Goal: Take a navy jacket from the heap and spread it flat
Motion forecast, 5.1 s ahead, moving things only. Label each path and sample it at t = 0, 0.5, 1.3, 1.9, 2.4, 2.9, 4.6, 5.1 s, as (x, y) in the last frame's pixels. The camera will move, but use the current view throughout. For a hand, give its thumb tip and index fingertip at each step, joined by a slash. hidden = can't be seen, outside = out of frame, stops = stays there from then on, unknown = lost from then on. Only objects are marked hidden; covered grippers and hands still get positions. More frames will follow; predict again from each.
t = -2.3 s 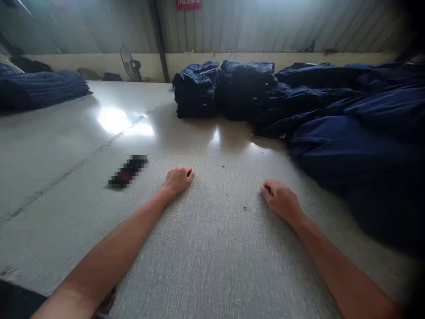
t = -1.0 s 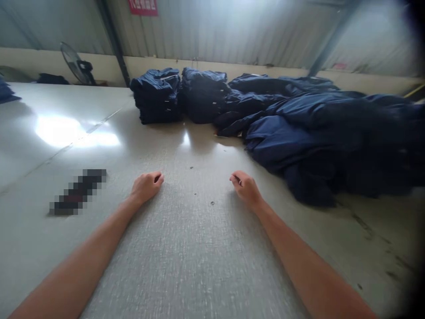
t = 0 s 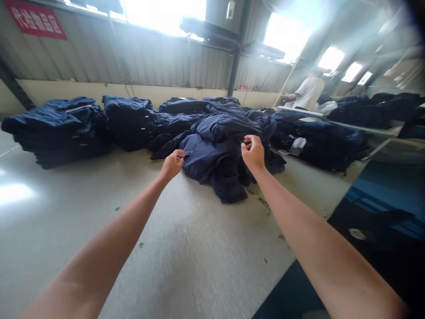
navy jacket: (224, 131) (225, 135) (196, 149) (138, 200) (141, 202) (128, 208) (99, 220) (128, 213)
left hand: (183, 160)/(185, 154) (213, 141)/(213, 138) (142, 165)/(146, 159) (42, 236)/(55, 226) (101, 224)/(104, 207) (68, 216)/(86, 207) (37, 203)/(40, 209) (66, 212)/(73, 212)
right hand: (244, 145)/(243, 139) (238, 138)/(238, 133) (185, 169)/(183, 170) (163, 201)/(160, 186) (159, 201)/(151, 198) (146, 208)/(138, 202) (77, 276)/(89, 260) (130, 194)/(131, 195)

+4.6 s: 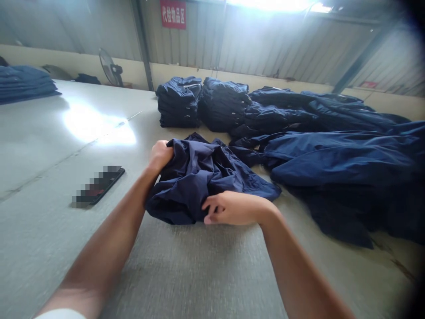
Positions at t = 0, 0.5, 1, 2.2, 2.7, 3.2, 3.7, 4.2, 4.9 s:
navy jacket: (203, 179) (217, 184) (218, 174) (219, 168) (225, 162) (218, 185) (205, 209) (197, 196) (205, 185)
left hand: (177, 148)/(174, 153) (197, 163)/(195, 165) (201, 142)/(202, 140) (190, 173)/(193, 162) unknown
right hand: (208, 217)/(211, 210) (231, 169)/(228, 170) (222, 180)/(219, 176) (239, 187)/(241, 169) (304, 156)/(299, 144) (328, 150)/(313, 140) (251, 177)/(252, 173) (251, 185)/(250, 175) (244, 209)/(241, 180)

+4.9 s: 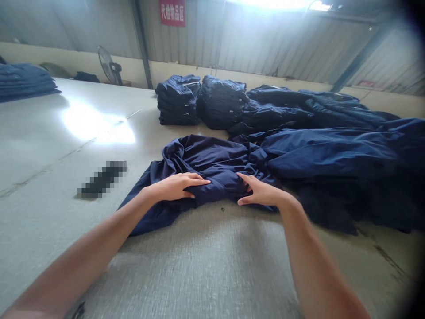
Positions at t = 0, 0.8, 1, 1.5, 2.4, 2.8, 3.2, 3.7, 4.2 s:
navy jacket: (203, 177) (200, 188) (200, 191) (202, 184) (198, 176) (199, 167) (199, 169) (200, 169) (206, 181)
left hand: (195, 195)/(211, 182) (145, 156)/(145, 149) (169, 164)/(179, 150) (186, 201)/(189, 177) (208, 216)/(214, 208) (200, 183)/(202, 179) (202, 174)/(199, 175) (202, 174)/(199, 176) (207, 212)/(212, 204)
right hand: (239, 200)/(237, 173) (283, 177)/(277, 166) (262, 185)/(255, 175) (253, 194)/(251, 174) (253, 189)/(248, 186) (259, 181)/(253, 181) (256, 183)/(256, 182) (244, 191)/(234, 177) (278, 213)/(264, 206)

